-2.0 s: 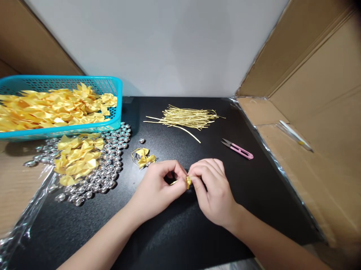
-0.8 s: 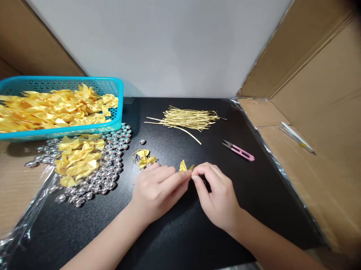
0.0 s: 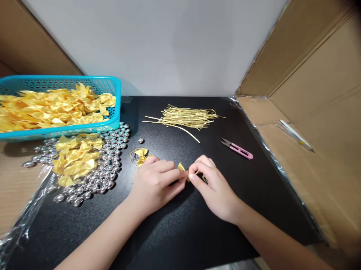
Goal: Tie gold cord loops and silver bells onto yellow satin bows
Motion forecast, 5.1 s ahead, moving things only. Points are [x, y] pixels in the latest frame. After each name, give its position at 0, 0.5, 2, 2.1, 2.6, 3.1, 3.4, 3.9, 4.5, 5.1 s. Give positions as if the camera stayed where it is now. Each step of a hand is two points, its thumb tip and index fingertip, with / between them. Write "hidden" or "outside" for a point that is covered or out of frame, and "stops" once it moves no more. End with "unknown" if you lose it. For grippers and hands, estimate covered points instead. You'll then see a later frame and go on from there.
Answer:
right hand: [191, 174]/[191, 183] [189, 173]/[190, 182] [194, 172]/[191, 171] [192, 173]/[188, 171] [195, 169]/[193, 177] [195, 172]/[196, 180] [196, 173]/[197, 181] [197, 172]/[196, 180] [195, 172]/[194, 179] [196, 170]/[194, 177]

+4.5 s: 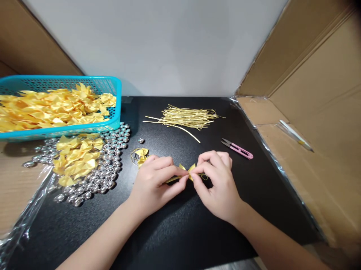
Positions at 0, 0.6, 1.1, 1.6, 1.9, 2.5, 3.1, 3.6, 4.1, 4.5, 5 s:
yellow satin bow with gold cord loop: [189, 172] [190, 173] [189, 172] [186, 177] [191, 187] [191, 187] [189, 186] [190, 184] [190, 185] [189, 185] [190, 180]
sewing needle with yellow thread: hidden hidden hidden hidden hidden [193, 179] [217, 161] [201, 179] [204, 176] hidden hidden
left hand: [186, 174]/[186, 176] [185, 173]/[185, 177] [184, 172]/[184, 175] [186, 177]/[184, 182] [189, 183]/[188, 188] [183, 182]/[184, 188] [182, 181]/[181, 187] [184, 179]/[182, 184] [184, 179]/[184, 184] [183, 178]/[184, 184] [183, 178]/[184, 179]
right hand: [195, 172]/[194, 179] [196, 169]/[194, 177] [195, 169]/[193, 177] [191, 178]/[195, 187] [191, 183]/[202, 193] [193, 169]/[200, 183] [224, 147]/[226, 162] [191, 179]/[188, 177] [192, 177]/[201, 179] [188, 178]/[207, 175] [190, 171]/[204, 170]

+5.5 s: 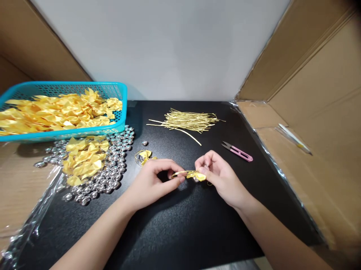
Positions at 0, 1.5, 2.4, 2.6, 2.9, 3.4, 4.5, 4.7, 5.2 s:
yellow satin bow with gold cord loop: [196, 176] [193, 181] [189, 176] [190, 177] [190, 172] [192, 174] [194, 186] stops
left hand: [184, 176]/[186, 179] [189, 175]/[185, 183] [185, 171]/[182, 179] [185, 171]/[181, 181] [186, 172]/[181, 182] [191, 174]/[184, 183] [188, 179]/[189, 183] stops
right hand: [197, 167]/[209, 168] [198, 175]/[205, 186] [192, 173]/[190, 177] [194, 173]/[192, 180] [195, 178]/[195, 187] [195, 183]/[205, 187] [193, 181]/[204, 189] [192, 181]/[204, 190] [194, 181]/[207, 189]

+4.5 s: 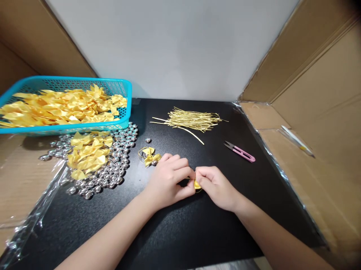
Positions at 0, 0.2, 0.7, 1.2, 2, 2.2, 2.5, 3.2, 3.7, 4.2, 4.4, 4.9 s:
yellow satin bow with gold cord loop: [197, 184] [196, 184] [195, 182] [191, 179] [190, 173] [192, 173] [195, 178] [201, 183] [193, 172] [199, 145] [196, 156] [193, 164]
sewing needle with yellow thread: hidden hidden hidden [200, 180] [199, 168] [219, 155] [232, 165] [242, 135] hidden hidden hidden hidden
left hand: [191, 177]/[191, 181] [190, 176]/[191, 181] [189, 175]/[188, 181] [184, 171]/[183, 177] [182, 168]/[181, 174] [184, 168]/[184, 174] [186, 171]/[186, 177] [196, 179]/[198, 183] [183, 159]/[186, 157] [205, 133]/[194, 94] [206, 163]/[201, 157] [195, 169]/[194, 165]
right hand: [196, 178]/[206, 187] [195, 179]/[206, 188] [197, 179]/[209, 187] [202, 177]/[215, 187] [206, 164]/[204, 170] [231, 144]/[228, 151] [263, 129]/[261, 150] [273, 81]/[272, 102] [197, 169]/[203, 166] [203, 134]/[202, 144] [199, 148]/[197, 154] [199, 162]/[201, 166]

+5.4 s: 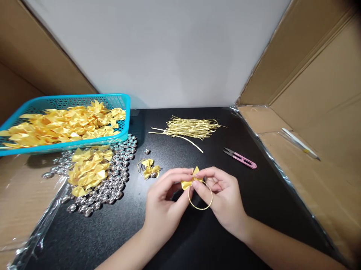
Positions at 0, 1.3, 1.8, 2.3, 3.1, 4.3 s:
yellow satin bow with gold cord loop: [191, 181] [199, 185] [198, 194] [188, 204] [182, 189] [189, 185]
left hand: [193, 186]/[195, 182] [197, 185]/[193, 182] [196, 187]/[202, 191] [195, 187]/[201, 187] [181, 187]/[188, 173] [189, 187]/[191, 191]
right hand: [193, 182]/[194, 181] [259, 110]/[260, 105] [287, 83]/[290, 98] [185, 202]/[176, 190] [189, 186]/[187, 187] [192, 187]/[193, 191]

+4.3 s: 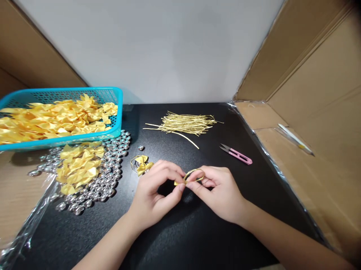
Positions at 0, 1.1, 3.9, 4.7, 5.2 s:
yellow satin bow with gold cord loop: [183, 181] [188, 190] [186, 177] [192, 183] [190, 176]
left hand: [183, 184]/[185, 188] [191, 190]/[181, 189] [182, 177]/[185, 176] [187, 186]/[189, 192] [184, 180]/[184, 183]

